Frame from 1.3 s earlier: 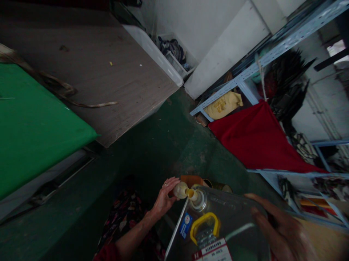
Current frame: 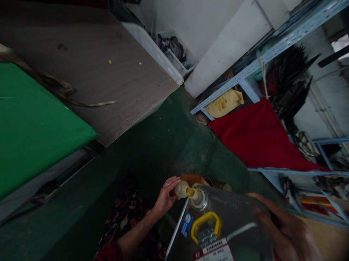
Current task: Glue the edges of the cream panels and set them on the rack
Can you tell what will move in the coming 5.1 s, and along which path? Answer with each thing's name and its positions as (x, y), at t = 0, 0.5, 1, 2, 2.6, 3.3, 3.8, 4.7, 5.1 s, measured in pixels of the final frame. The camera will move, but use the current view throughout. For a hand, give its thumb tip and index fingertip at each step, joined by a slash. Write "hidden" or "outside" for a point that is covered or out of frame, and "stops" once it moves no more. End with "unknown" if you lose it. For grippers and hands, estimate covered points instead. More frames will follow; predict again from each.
right hand: (255, 206)/(248, 195) (255, 207)/(248, 195) (256, 207)/(248, 196) (253, 205)/(247, 188) (254, 206)/(247, 191) (253, 206)/(245, 190) (252, 205)/(244, 195) stops

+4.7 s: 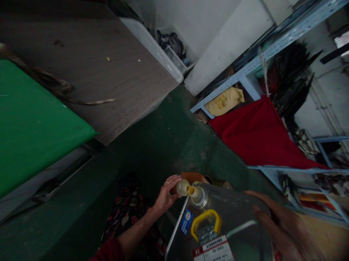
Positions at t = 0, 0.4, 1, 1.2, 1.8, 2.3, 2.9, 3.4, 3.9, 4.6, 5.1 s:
large metal glue can with yellow handle: (220, 223) (220, 224) (220, 223) (220, 223) (220, 223) (221, 223) (221, 223) (221, 223) (221, 224) (227, 227) (226, 226)
right hand: (254, 203)/(246, 193) (255, 204)/(245, 192) (255, 205)/(246, 192) (255, 205)/(246, 193) (255, 202)/(245, 193) (254, 204)/(246, 193) (256, 207)/(248, 194) (256, 206)/(248, 194) (256, 206)/(248, 194) (264, 211)/(255, 199) (262, 209)/(252, 197)

